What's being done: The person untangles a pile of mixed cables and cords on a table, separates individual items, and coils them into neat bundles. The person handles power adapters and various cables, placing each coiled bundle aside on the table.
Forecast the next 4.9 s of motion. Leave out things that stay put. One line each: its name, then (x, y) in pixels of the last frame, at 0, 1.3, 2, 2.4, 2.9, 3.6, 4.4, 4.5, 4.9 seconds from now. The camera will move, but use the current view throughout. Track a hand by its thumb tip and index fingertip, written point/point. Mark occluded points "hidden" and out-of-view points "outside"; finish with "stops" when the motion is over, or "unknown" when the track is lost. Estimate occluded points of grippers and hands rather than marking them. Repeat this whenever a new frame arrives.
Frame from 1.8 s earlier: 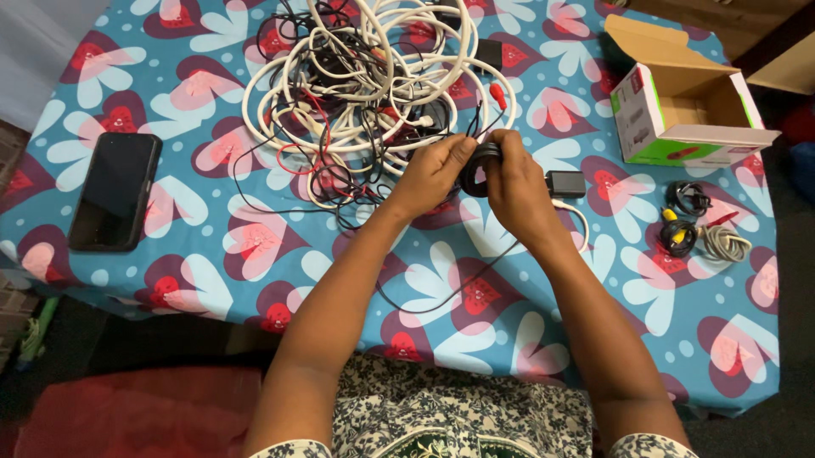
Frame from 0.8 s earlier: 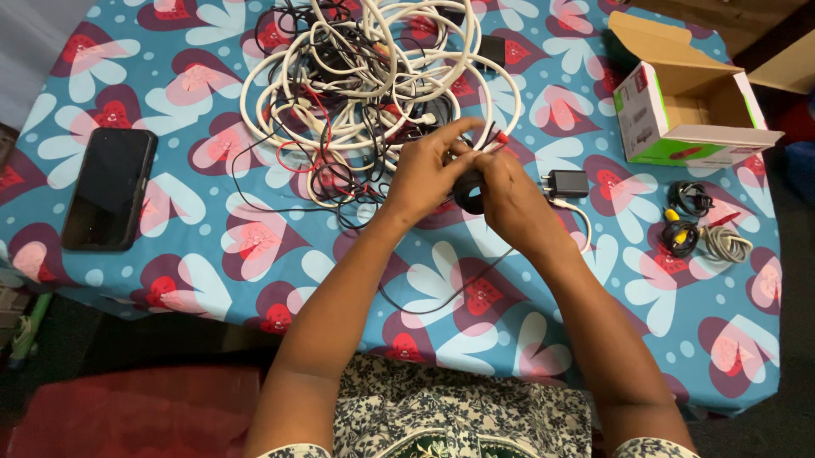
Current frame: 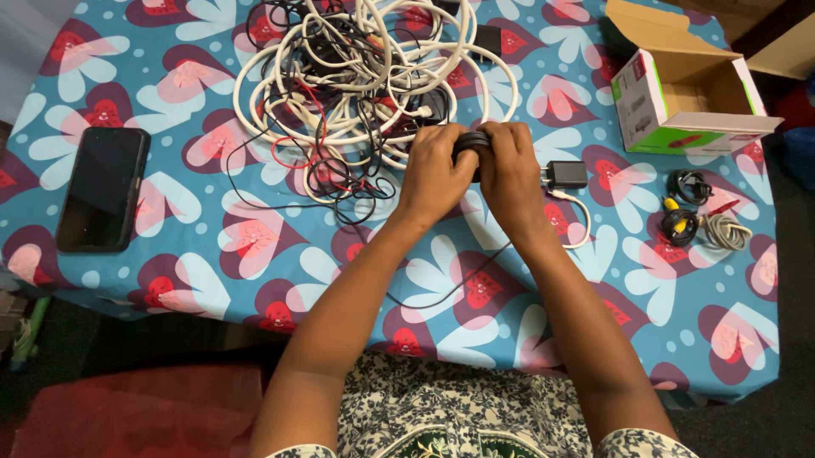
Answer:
black coiled RCA cable with red plug: (472, 148) (493, 157) (488, 153) (476, 160) (478, 171) (488, 154) (467, 150) (471, 154) (473, 156)
left hand: (468, 152)/(466, 139) (485, 161)/(475, 145) (472, 139)/(464, 122) (447, 115)/(454, 117) (473, 128)/(459, 132) (489, 156)/(494, 142) (463, 148)/(452, 142) (467, 154)/(454, 147) (470, 153)/(462, 146)
right hand: (481, 146)/(483, 129) (491, 134)/(495, 135) (495, 133)/(490, 135) (479, 143)/(479, 143) (472, 163)/(487, 154) (492, 146)/(501, 132) (475, 160)/(482, 130) (477, 160)/(481, 131) (482, 165)/(494, 127)

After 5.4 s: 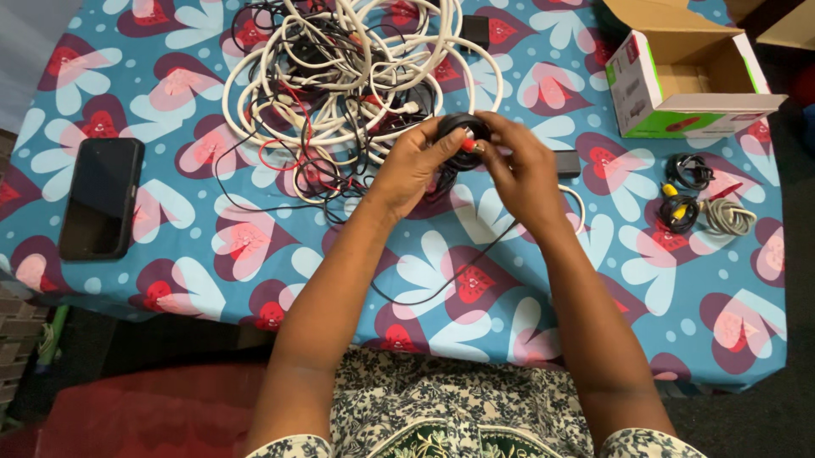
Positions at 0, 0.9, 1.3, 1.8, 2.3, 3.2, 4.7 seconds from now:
black coiled RCA cable with red plug: (461, 141) (540, 137) (680, 222) (720, 261) (715, 243) stops
left hand: (459, 134)/(472, 128) (487, 146)/(494, 124) (651, 236)/(655, 203) (679, 285)/(689, 253) (665, 256)/(679, 222) (414, 147)/(415, 138) (379, 148)/(364, 103)
right hand: (475, 150)/(479, 113) (563, 141)/(547, 127) (689, 220)/(683, 207) (730, 263)/(730, 255) (763, 232)/(775, 224) (485, 164)/(478, 162) (488, 130)/(474, 110)

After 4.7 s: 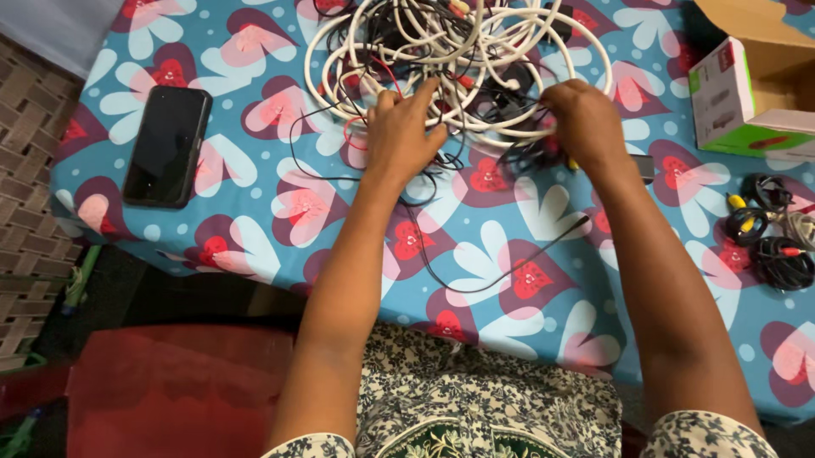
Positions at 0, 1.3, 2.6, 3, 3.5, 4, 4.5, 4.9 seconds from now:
tangle of white, black and red cables: (446, 64) (446, 64) (452, 68) (454, 68) (463, 70) (456, 69) (460, 67) (450, 62)
left hand: (441, 130)/(434, 81) (443, 136)/(447, 102) (444, 18)/outside (474, 14)/outside (461, 49)/(452, 56) (467, 112)/(453, 116) (464, 96)/(447, 103) (451, 88)/(435, 94)
right hand: (554, 124)/(543, 102) (762, 135)/outside outside (762, 168)/outside (521, 213)/(508, 192) (479, 6)/(476, 8) (477, 25)/(471, 9) outside

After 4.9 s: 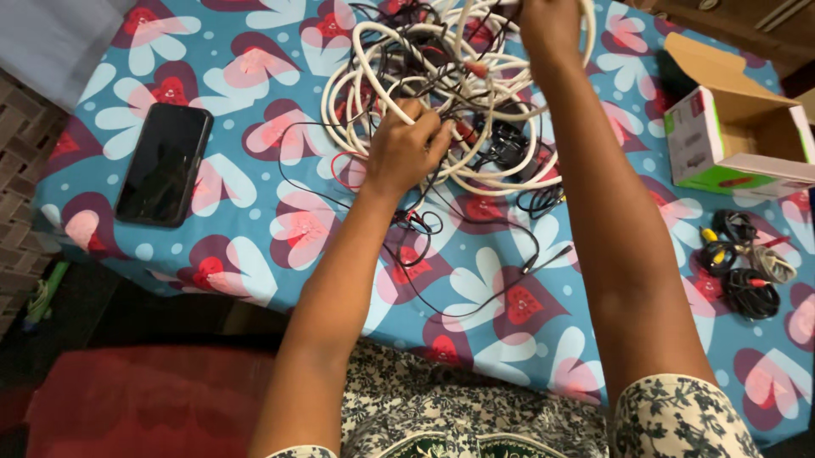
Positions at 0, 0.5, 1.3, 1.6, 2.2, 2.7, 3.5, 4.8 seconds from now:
tangle of white, black and red cables: (446, 99) (452, 102) (457, 110) (457, 111) (452, 123) stops
left hand: (449, 124)/(434, 128) (441, 123)/(437, 103) (444, 128)/(440, 109) (452, 112)/(444, 73) (512, 75)/(514, 73) unknown
right hand: outside (530, 66)/(517, 75) (797, 94)/(731, 105) (535, 209)/(528, 216) (631, 248)/(621, 229) (590, 189)/(572, 182) (570, 186)/(558, 172) (718, 38)/(703, 50)

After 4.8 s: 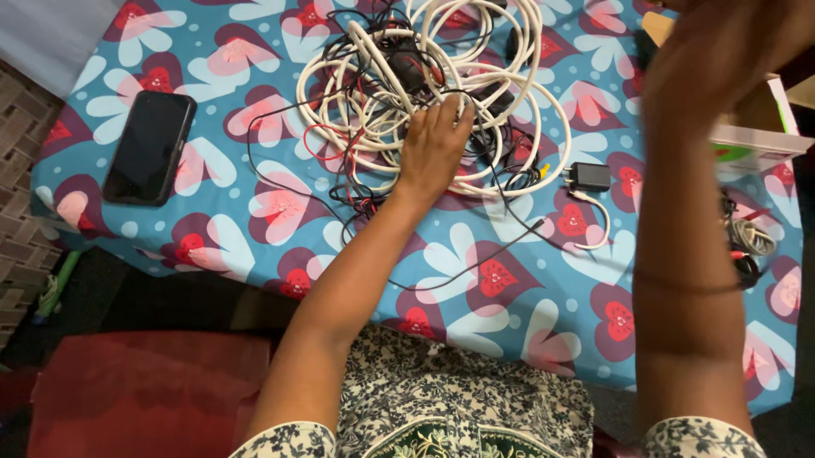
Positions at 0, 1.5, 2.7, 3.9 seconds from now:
left hand: (460, 127)/(468, 105) (459, 123)/(470, 97) outside (488, 32)/(496, 14)
right hand: outside/(649, 3) (514, 52)/(502, 52) (495, 155)/(481, 134) (490, 166)/(475, 140)

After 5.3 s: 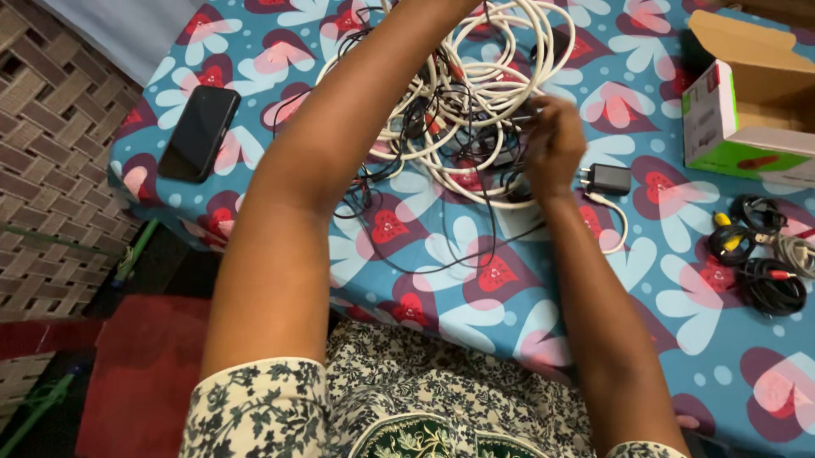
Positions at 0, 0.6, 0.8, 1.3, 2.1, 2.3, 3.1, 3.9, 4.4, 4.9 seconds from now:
black power adapter with thin cord: hidden (454, 58) (466, 81) (472, 68) (445, 126) (423, 153) (419, 157) (508, 167) (458, 110) (454, 100)
right hand: (551, 108)/(540, 105) (636, 98)/(618, 80) (687, 100)/(659, 77) (652, 72)/(625, 64) (575, 116)/(586, 68) (650, 111)/(645, 52) (545, 97)/(550, 89) (561, 80)/(571, 75) (500, 121)/(500, 122) (471, 137)/(477, 147)

